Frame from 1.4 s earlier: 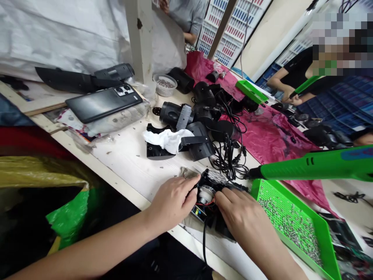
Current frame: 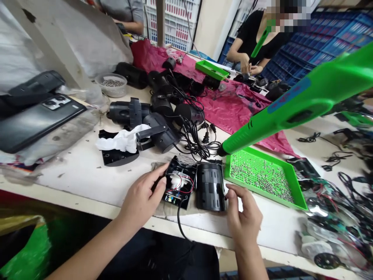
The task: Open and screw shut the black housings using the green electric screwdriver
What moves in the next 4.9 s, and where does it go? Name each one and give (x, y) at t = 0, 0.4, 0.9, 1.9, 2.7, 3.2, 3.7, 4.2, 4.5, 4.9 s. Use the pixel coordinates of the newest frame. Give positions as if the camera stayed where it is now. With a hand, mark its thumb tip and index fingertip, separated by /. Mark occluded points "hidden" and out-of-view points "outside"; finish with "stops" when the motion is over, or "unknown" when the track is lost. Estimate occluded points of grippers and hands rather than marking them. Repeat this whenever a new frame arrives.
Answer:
black housing half with motor and cord: (179, 185) (178, 185) (177, 185) (175, 186) (177, 190) (179, 193) (178, 191) (173, 190) (172, 188) (175, 188)
left hand: (165, 178)/(169, 163) (183, 206)/(171, 158) (186, 213)/(173, 157) (174, 193)/(169, 157) (165, 186)/(164, 160) (180, 200)/(171, 165) (180, 197)/(168, 163) (180, 195)/(167, 162) (185, 202)/(165, 162) (181, 199)/(162, 162)
right hand: (231, 193)/(226, 189) (211, 192)/(209, 187) (191, 182)/(191, 187) (201, 207)/(201, 203) (186, 222)/(189, 208) (202, 198)/(196, 188) (199, 197)/(196, 199) (183, 192)/(180, 191) (178, 194)/(173, 194) (206, 211)/(210, 192)

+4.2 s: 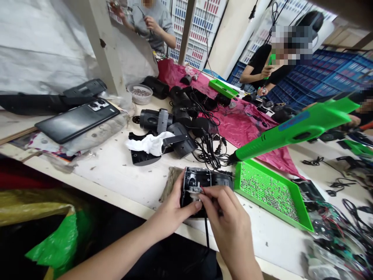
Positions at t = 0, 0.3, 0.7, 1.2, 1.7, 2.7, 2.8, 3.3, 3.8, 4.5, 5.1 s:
black housing half with motor and cord: (195, 193) (194, 191) (195, 192) (197, 197) (196, 199) (189, 188) (188, 188) (187, 187) (174, 195) (184, 194) (188, 192)
black housing cover with bracket: (222, 189) (222, 189) (222, 189) (224, 195) (223, 196) (226, 198) (231, 200) (216, 197) (194, 191) (188, 188) (191, 187)
left hand: (201, 198)/(186, 167) (205, 205)/(184, 167) (201, 202)/(182, 167) (204, 218)/(185, 168) (180, 191)/(188, 173) (173, 174)/(188, 176) (171, 173)/(188, 176) (170, 173)/(188, 175) (170, 175)/(188, 175) (194, 191)/(190, 178) (200, 189)/(191, 173)
right hand: (206, 196)/(203, 194) (201, 196)/(197, 196) (225, 215)/(228, 199) (215, 210)/(232, 193) (212, 212)/(231, 193) (222, 218)/(241, 199) (224, 223)/(245, 201) (206, 226)/(240, 198) (185, 215)/(212, 187) (180, 218)/(204, 188) (186, 216)/(210, 189)

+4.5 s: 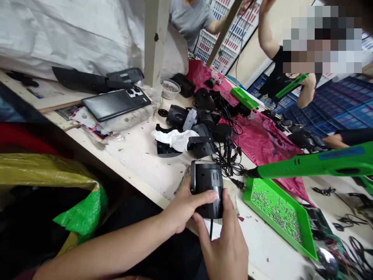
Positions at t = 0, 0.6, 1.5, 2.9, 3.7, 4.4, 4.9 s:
black housing half with motor and cord: (204, 193) (208, 192) (206, 185) (223, 210) (225, 206) (227, 219) (196, 183)
black housing cover with bracket: (208, 188) (211, 188) (207, 181) (226, 206) (229, 202) (231, 214) (197, 177)
left hand: (219, 192)/(210, 179) (223, 192)/(210, 174) (213, 182)/(210, 174) (235, 231)/(222, 187) (235, 229)/(225, 181) (236, 254)/(222, 181) (195, 169)/(204, 177)
right hand: (198, 214)/(226, 191) (204, 213)/(231, 194) (225, 212)/(221, 220) (250, 210)/(242, 181) (245, 195)/(244, 190) (250, 200)/(232, 188) (223, 227)/(205, 222)

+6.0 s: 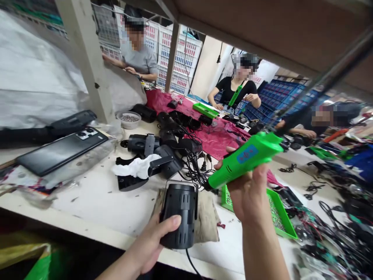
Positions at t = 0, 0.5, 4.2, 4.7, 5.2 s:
black housing half with motor and cord: (178, 219) (186, 225) (185, 220) hidden hidden
black housing cover with bracket: (180, 214) (188, 221) (187, 215) hidden hidden
green electric screwdriver: (243, 161) (305, 234) hidden hidden (260, 183)
left hand: (178, 214)/(179, 198) (191, 223)/(188, 208) (192, 230)/(188, 207) unknown
right hand: (271, 163)/(230, 152) (351, 246)/(305, 200) unknown

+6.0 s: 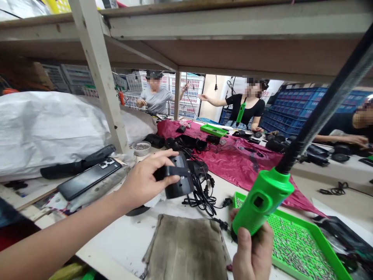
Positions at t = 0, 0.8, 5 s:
green electric screwdriver: (261, 203) (226, 179) (226, 179)
black cylindrical housing with bracket and cord: (175, 175) outside (175, 234)
left hand: (177, 175)/(173, 173) outside (167, 234)/(177, 217)
right hand: (239, 230)/(247, 215) (195, 260)/(187, 246) unknown

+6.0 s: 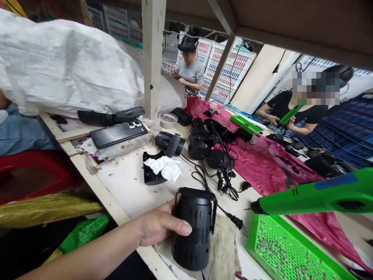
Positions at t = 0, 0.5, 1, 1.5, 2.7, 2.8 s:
green electric screwdriver: (323, 195) (323, 195) (323, 195) (302, 183) outside outside
black cylindrical housing with bracket and cord: (194, 229) (194, 226) (202, 237) (187, 213) (195, 218) (195, 217)
left hand: (190, 236)/(198, 208) (194, 233)/(198, 200) (204, 273)/(203, 198) (188, 198)/(192, 200) (203, 208)/(196, 196) (203, 207)/(197, 196)

